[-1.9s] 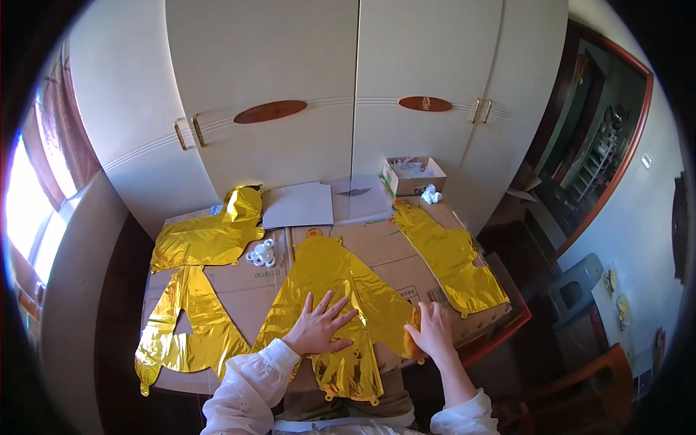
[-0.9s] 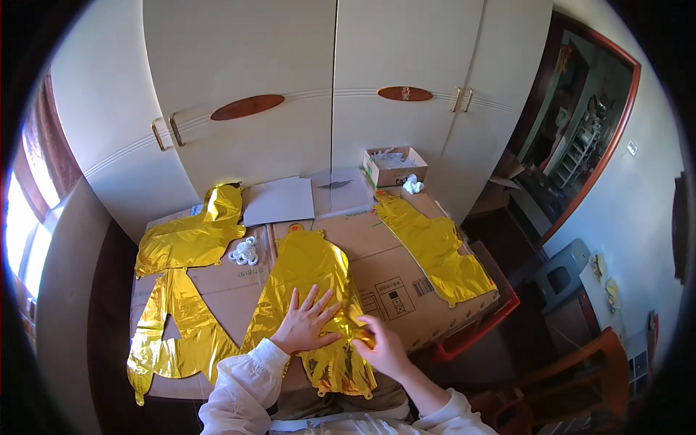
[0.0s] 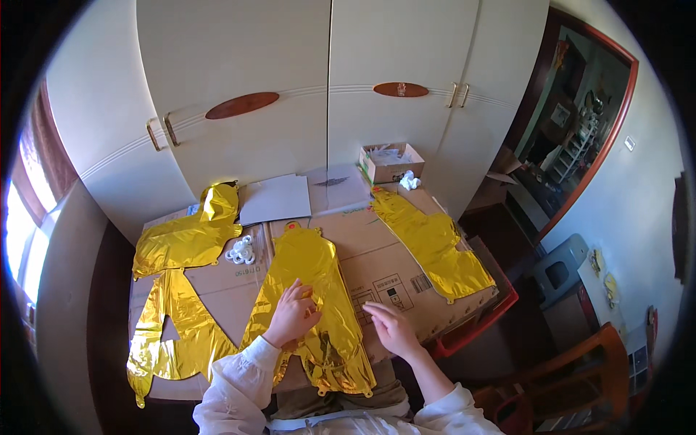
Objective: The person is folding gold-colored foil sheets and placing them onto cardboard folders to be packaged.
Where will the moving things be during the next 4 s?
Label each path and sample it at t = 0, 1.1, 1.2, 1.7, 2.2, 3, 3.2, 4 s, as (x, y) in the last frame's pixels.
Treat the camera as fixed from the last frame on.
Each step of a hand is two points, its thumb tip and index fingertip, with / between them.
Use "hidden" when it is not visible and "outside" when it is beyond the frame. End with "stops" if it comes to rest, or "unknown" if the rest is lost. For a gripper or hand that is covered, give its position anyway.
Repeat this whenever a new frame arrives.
left hand: (318, 315)/(311, 313) (311, 317)/(304, 315) (310, 317)/(304, 311) (352, 307)/(357, 277) (348, 311)/(351, 283) (346, 316)/(347, 285) stops
right hand: (373, 318)/(366, 306) (356, 343)/(350, 329) stops

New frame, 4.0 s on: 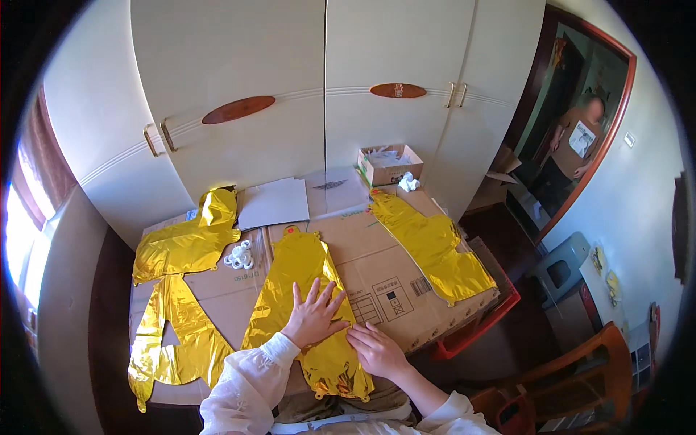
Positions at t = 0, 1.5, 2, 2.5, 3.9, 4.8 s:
right hand: (357, 348)/(351, 337) (351, 303)/(348, 288) (349, 324)/(346, 297) (359, 343)/(348, 306) (343, 338)/(336, 323) (354, 284)/(351, 281)

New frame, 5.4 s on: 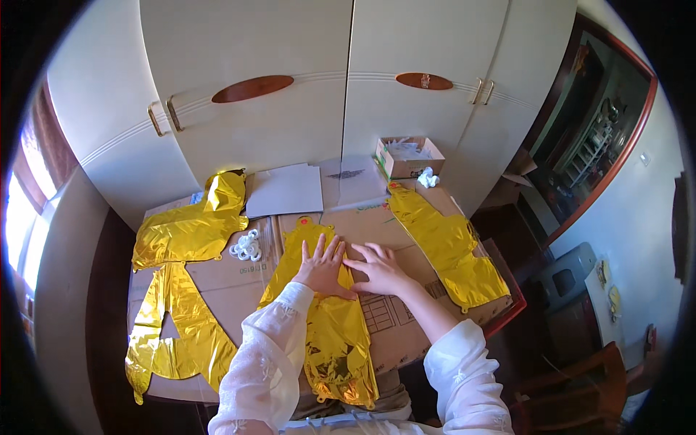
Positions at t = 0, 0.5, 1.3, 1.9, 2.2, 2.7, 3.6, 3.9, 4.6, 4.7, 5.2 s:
right hand: (354, 290)/(347, 260) (365, 331)/(357, 279) outside (301, 339)/(284, 325) (317, 331)/(304, 313) (319, 316)/(313, 298) (345, 319)/(339, 314) (347, 319)/(340, 313) (294, 264)/(300, 249) (291, 263)/(296, 249) (333, 316)/(326, 302)

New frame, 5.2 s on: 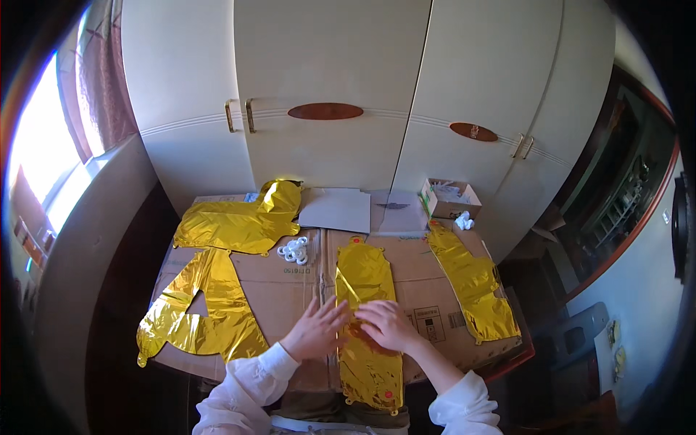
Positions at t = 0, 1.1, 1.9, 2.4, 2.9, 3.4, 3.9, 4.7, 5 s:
left hand: (347, 340)/(348, 309) (341, 313)/(340, 277) (340, 326)/(342, 278) (341, 326)/(341, 279) unknown
right hand: (361, 327)/(358, 313) (370, 347)/(361, 339) (372, 347)/(366, 344) (367, 349)/(360, 342) (349, 367)/(333, 357) (350, 373)/(335, 365) (350, 371)/(334, 363) (356, 366)/(343, 353) (358, 366)/(346, 353)

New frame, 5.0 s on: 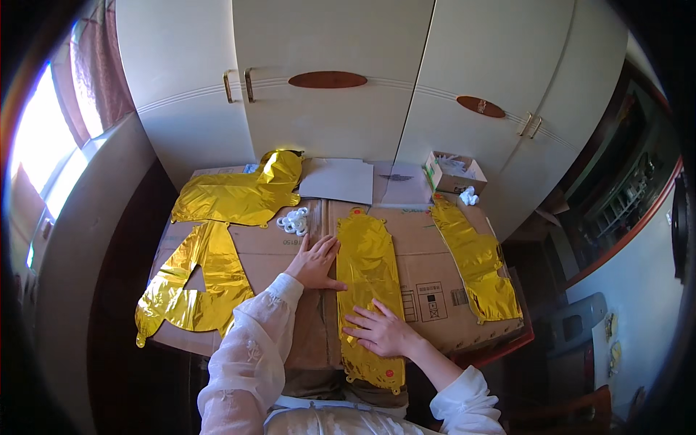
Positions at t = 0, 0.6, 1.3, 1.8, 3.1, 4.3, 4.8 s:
printed FALL cardboard card with white back: (336, 181) (336, 181) (336, 181) (336, 181) (340, 175) (324, 171) (274, 295)
right hand: (359, 342)/(347, 328) (349, 343)/(338, 328) (351, 348)/(338, 340) (352, 349)/(338, 340) (381, 344)/(379, 323) (396, 292)/(398, 272) (318, 293)/(321, 285)

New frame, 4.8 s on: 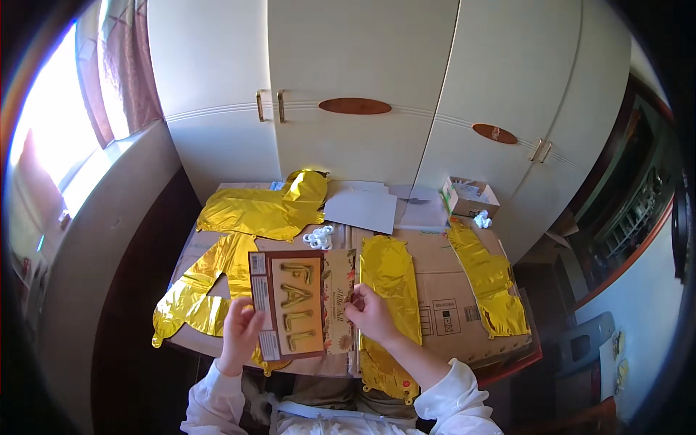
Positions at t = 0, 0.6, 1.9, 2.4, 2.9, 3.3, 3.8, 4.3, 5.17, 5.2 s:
printed FALL cardboard card with white back: (303, 303) (209, 325) (398, 298) (389, 303) stops
left hand: (260, 312)/(258, 307) (181, 345)/(175, 339) (362, 328)/(378, 314) (363, 322)/(380, 311) (372, 323)/(385, 310) (369, 322)/(383, 310) (370, 322)/(386, 315) stops
right hand: (342, 305)/(345, 297) (308, 333)/(297, 333) (420, 313)/(421, 296) (416, 319)/(428, 297) (418, 317)/(425, 301) (412, 325)/(409, 312) (412, 323)/(408, 311) (412, 324)/(409, 312) (412, 383)/(399, 367) (408, 380)/(397, 368)

